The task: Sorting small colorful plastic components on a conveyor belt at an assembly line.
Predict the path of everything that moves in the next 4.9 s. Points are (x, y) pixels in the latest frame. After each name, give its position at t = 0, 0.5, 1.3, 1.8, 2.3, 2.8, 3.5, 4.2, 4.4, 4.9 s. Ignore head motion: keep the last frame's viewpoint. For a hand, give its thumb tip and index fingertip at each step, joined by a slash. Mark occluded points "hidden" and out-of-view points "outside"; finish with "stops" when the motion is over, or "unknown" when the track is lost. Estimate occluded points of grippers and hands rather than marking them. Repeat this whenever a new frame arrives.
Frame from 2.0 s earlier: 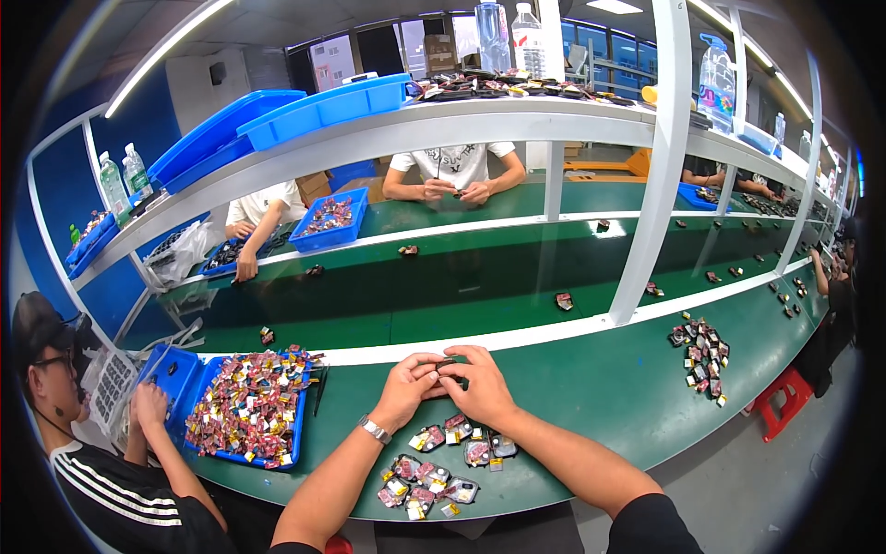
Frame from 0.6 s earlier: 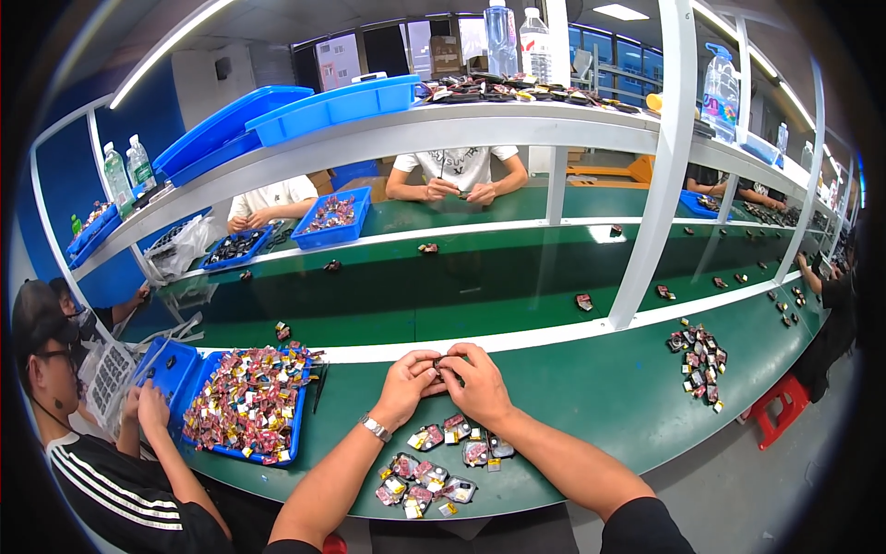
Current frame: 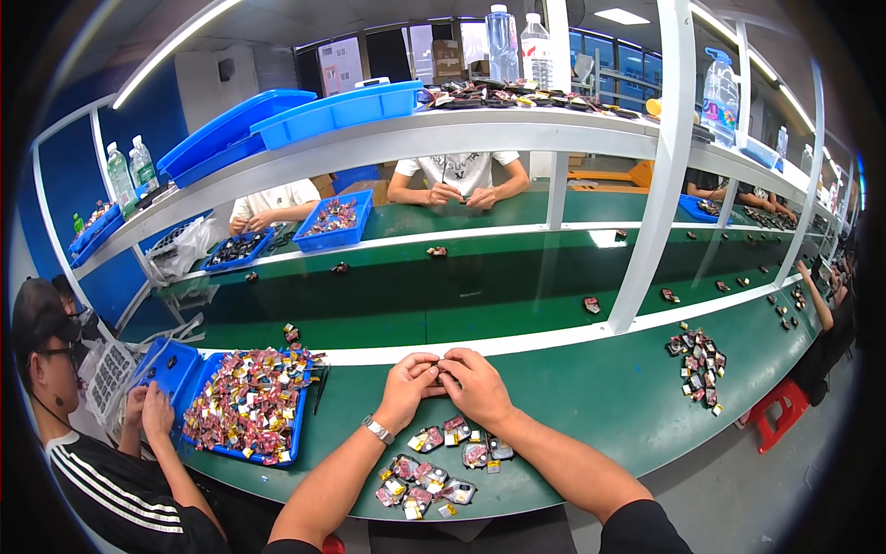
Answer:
black casing with pink circuit board: (442, 374) (442, 381) (481, 313) (545, 306) stops
black casing with pink circuit board: (457, 431) (457, 431) (457, 431) (461, 419) (460, 384) (460, 377) (459, 394) (462, 386) (460, 383) (457, 379)
left hand: (434, 369)/(437, 359) (436, 367)/(438, 359) (424, 359)/(428, 352) (442, 375)/(448, 369) (453, 384)/(460, 371) (450, 378)/(457, 363) (456, 380)/(466, 371) (454, 384)/(459, 372) stops
right hand: (444, 375)/(443, 364) (446, 372)/(445, 361) (500, 320)/(504, 311) (465, 416)/(463, 406) (467, 371)/(469, 360) (465, 368)/(463, 364) (467, 394)/(464, 390) (466, 392)/(464, 389) (463, 389)/(462, 383) (461, 389)/(457, 381)

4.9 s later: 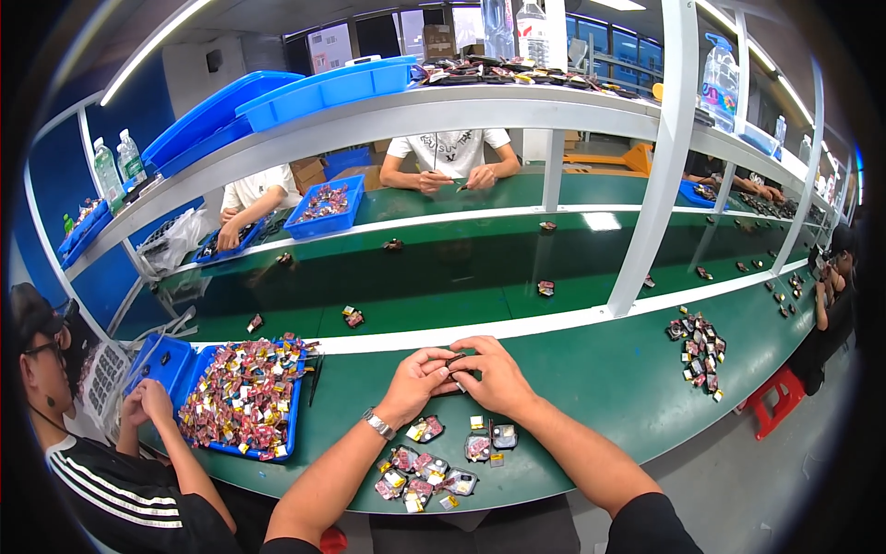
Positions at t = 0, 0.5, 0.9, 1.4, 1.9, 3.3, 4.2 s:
black casing with pink circuit board: (454, 366) (448, 363) (451, 367) (448, 368) (451, 374) (558, 295) (558, 295)
black casing with pink circuit board: (353, 317) (353, 317) (353, 317) (353, 317) (353, 317) (398, 383) (423, 360)
left hand: (446, 367)/(451, 355) (443, 366)/(448, 353) (442, 363)/(449, 350) (443, 362)/(448, 350) (447, 366)/(449, 351) (438, 365)/(448, 360) (433, 353)/(442, 340)
right hand: (459, 375)/(454, 368) (457, 374)/(449, 365) (459, 368)/(453, 358) (456, 364)/(454, 354) (455, 361)/(457, 350) (464, 377)/(446, 350) (453, 364)/(450, 356)

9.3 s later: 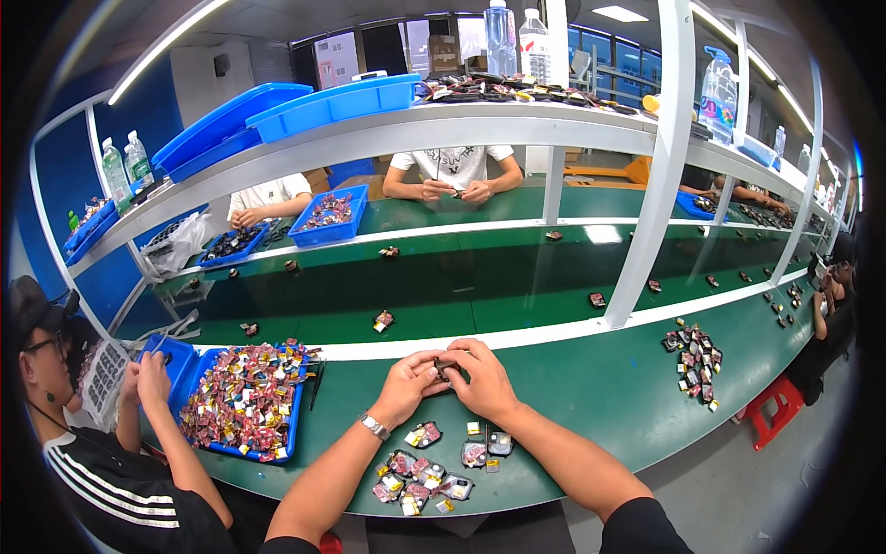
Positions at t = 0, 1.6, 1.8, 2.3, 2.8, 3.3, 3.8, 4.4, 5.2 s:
black casing with pink circuit board: (446, 370) (472, 322) (478, 316) (556, 309) stops
black casing with pink circuit board: (382, 321) (382, 321) (382, 321) (361, 337) (394, 386) (419, 370) (436, 372) (444, 372) (437, 369)
left hand: (435, 368)/(443, 353) (402, 350)/(404, 338) (392, 348)/(394, 338) (399, 347)/(402, 340) (444, 369)/(449, 360) (433, 367)/(443, 354) (440, 374)/(447, 358) (433, 370)/(442, 358) (431, 366)/(437, 353)
right hand: (451, 370)/(448, 361) (477, 313)/(483, 309) (491, 306)/(499, 302) (422, 322)/(428, 313) (457, 366)/(458, 347) (452, 382)/(448, 372) (452, 376)/(451, 372) (447, 378)/(443, 372) (442, 375)/(437, 364)

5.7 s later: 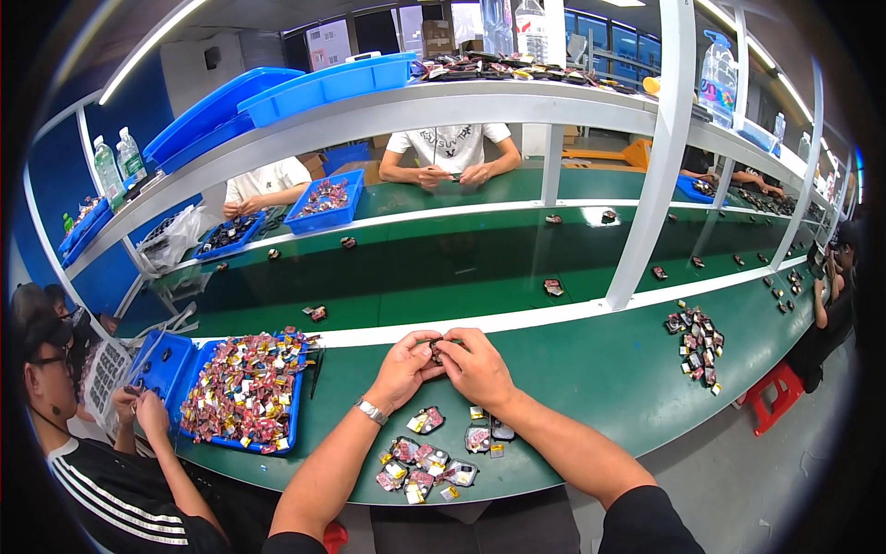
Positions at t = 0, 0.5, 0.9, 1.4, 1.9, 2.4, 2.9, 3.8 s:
black casing with pink circuit board: (438, 352) (437, 353) (443, 332) (494, 288) stops
black casing with white insert: (503, 429) (503, 429) (503, 429) (503, 429) (477, 384) (451, 366) stops
left hand: (429, 348)/(436, 336) (433, 348)/(436, 339) (422, 338)/(420, 323) (419, 340)/(423, 334) (462, 367)/(470, 361) (443, 365)/(452, 342) (444, 364)/(452, 347) (438, 358)/(448, 343)
right hand: (445, 356)/(442, 345) (444, 353)/(441, 340) (451, 319)/(449, 314) (507, 383)/(517, 376) (482, 379)/(480, 368) (477, 370)/(455, 366) (456, 368)/(455, 362) (450, 366)/(449, 359)

